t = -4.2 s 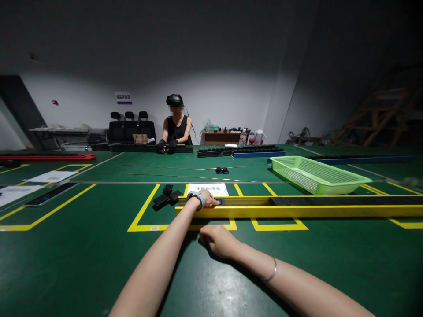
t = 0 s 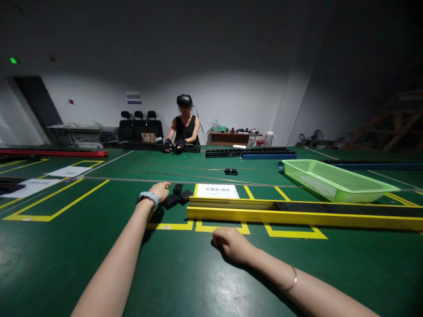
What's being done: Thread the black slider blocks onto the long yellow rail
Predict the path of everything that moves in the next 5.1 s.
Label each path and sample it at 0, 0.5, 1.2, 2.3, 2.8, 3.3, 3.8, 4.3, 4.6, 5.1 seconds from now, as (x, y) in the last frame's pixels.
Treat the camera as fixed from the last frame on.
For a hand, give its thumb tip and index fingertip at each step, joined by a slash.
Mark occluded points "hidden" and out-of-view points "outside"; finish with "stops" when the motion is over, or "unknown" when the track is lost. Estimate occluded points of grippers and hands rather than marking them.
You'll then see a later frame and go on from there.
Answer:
black slider block: (171, 201) (168, 203) (169, 205) (168, 203) (174, 197) (179, 197) (179, 201) stops
left hand: (169, 191)/(173, 185) (174, 204)/(174, 194) (177, 206)/(175, 198) (173, 203)/(172, 198) (182, 201)/(178, 195) (185, 188)/(183, 195) (184, 192)/(182, 196) (184, 194)/(179, 198) (184, 196)/(180, 199) (182, 197)/(178, 200)

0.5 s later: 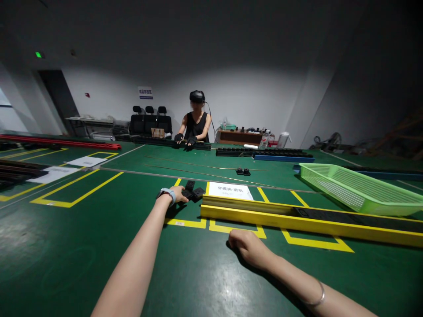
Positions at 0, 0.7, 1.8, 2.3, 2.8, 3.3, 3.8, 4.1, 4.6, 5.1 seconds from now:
black slider block: (180, 199) (182, 202) (180, 199) (188, 193) (193, 194) (193, 198) stops
left hand: (187, 201)/(186, 191) (189, 202)/(187, 195) (186, 200)/(184, 194) (196, 199)/(191, 192) (199, 186)/(197, 192) (198, 190)/(195, 194) (198, 192)/(192, 195) (198, 194)/(193, 196) stops

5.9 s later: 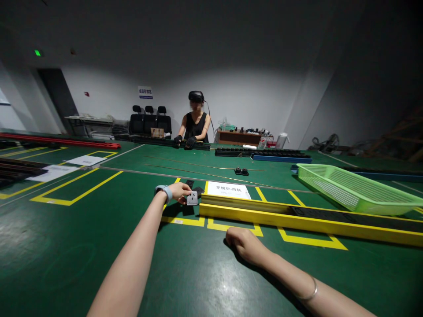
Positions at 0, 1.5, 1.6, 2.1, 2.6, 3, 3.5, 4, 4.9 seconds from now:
left hand: (195, 194)/(193, 196) (198, 194)/(194, 196) (198, 194)/(194, 196) (198, 194)/(194, 196) (199, 194)/(196, 197) (199, 195)/(195, 197) (197, 194)/(196, 195) (199, 194)/(199, 195) (203, 199)/(192, 203)

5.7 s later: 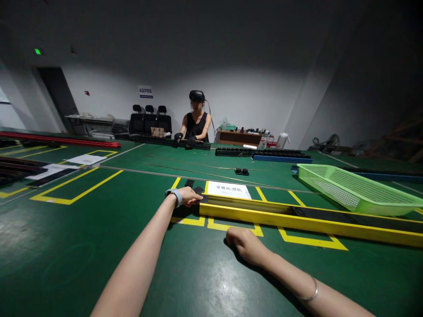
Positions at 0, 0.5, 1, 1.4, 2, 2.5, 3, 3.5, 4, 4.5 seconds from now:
black slider block: (203, 199) (206, 198) (206, 199) (206, 199) (207, 199) (209, 199) (210, 199) (211, 199) (214, 200) (218, 201)

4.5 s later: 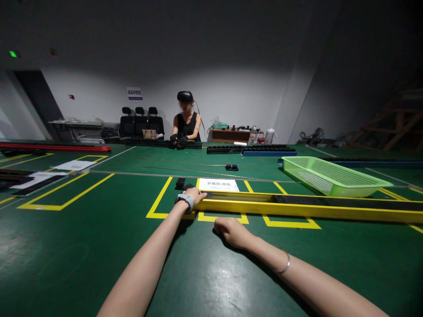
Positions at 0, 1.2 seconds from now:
black slider block: (207, 195) (222, 196)
left hand: (207, 194)/(200, 202) (222, 195)/(216, 201)

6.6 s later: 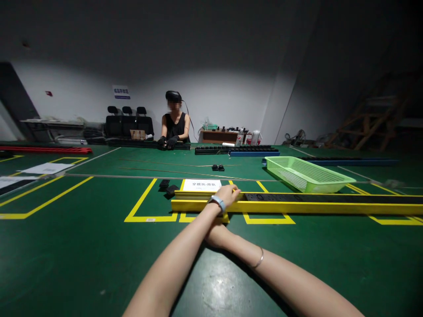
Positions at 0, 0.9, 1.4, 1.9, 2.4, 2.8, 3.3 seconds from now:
left hand: (238, 190)/(237, 193) (172, 192)/(171, 187) (169, 193)/(168, 188) (166, 196)/(168, 193) stops

